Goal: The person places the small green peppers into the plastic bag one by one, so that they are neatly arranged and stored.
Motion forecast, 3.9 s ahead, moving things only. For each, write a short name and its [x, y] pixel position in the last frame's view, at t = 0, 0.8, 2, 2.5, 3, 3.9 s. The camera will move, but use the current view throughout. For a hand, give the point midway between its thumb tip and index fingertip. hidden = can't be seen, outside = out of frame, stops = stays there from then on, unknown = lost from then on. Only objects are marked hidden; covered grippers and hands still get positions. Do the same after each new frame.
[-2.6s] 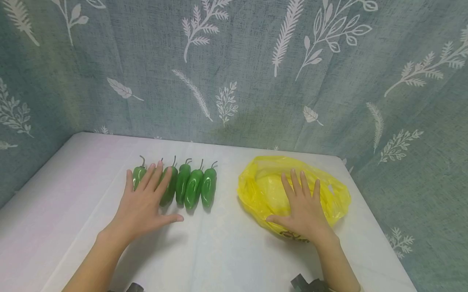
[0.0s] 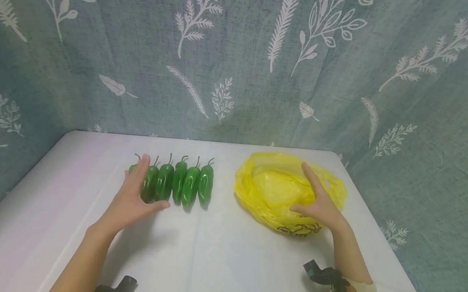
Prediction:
left hand: [153, 179] [145, 180] [125, 176] unknown
right hand: [288, 184] [300, 183] [326, 179] [334, 180] [334, 182] [326, 188]

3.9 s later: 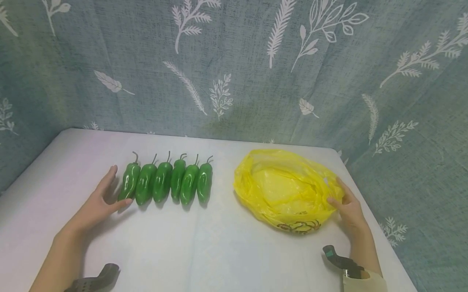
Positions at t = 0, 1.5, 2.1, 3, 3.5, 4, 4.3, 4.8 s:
small green pepper: [129, 182] [129, 180] [130, 178] [125, 176] [126, 171] [136, 170] [147, 165] [176, 158]
left hand: [118, 182] [124, 179] [122, 178] [117, 176] [115, 171] [124, 169] [134, 165] [160, 159]

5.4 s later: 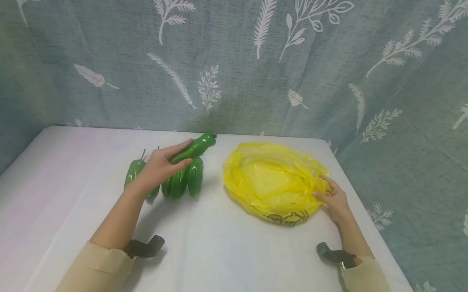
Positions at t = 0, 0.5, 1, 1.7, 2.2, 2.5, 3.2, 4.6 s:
small green pepper: [195, 148] [216, 150] [235, 156] [251, 158] [264, 162] [266, 166] [264, 167] [262, 168]
left hand: [187, 150] [207, 152] [226, 157] [243, 158] [256, 161] [255, 163] [249, 164] [240, 158]

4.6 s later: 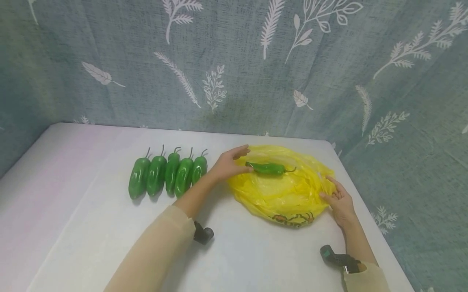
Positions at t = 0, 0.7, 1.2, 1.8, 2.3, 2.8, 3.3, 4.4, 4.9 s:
left hand: [245, 158] [238, 164] [221, 158] [202, 157] [180, 157] [154, 153] [133, 152] [128, 163] [130, 166]

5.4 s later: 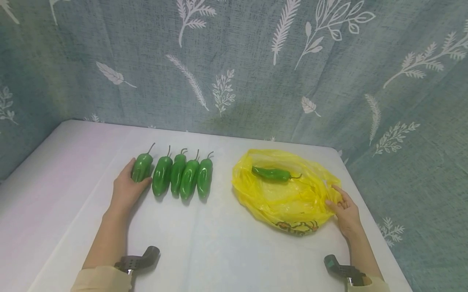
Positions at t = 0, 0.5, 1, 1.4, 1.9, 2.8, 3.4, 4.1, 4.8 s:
small green pepper: [142, 168] [139, 166] [138, 164] [141, 160] [149, 158] [181, 152] [207, 153] [228, 154] [252, 157]
left hand: [136, 168] [135, 165] [134, 160] [136, 156] [144, 154] [177, 150] [202, 154] [222, 155] [247, 157]

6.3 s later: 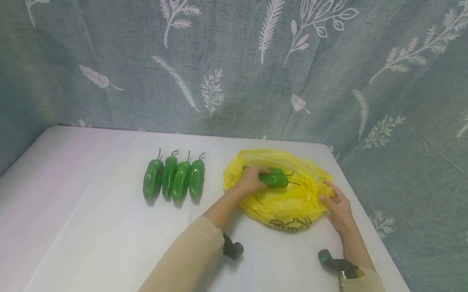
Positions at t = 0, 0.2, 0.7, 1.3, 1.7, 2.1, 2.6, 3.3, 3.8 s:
left hand: [262, 179] [261, 179] [259, 176] [258, 172] [260, 171] [257, 169] [248, 170] [230, 168] [211, 163]

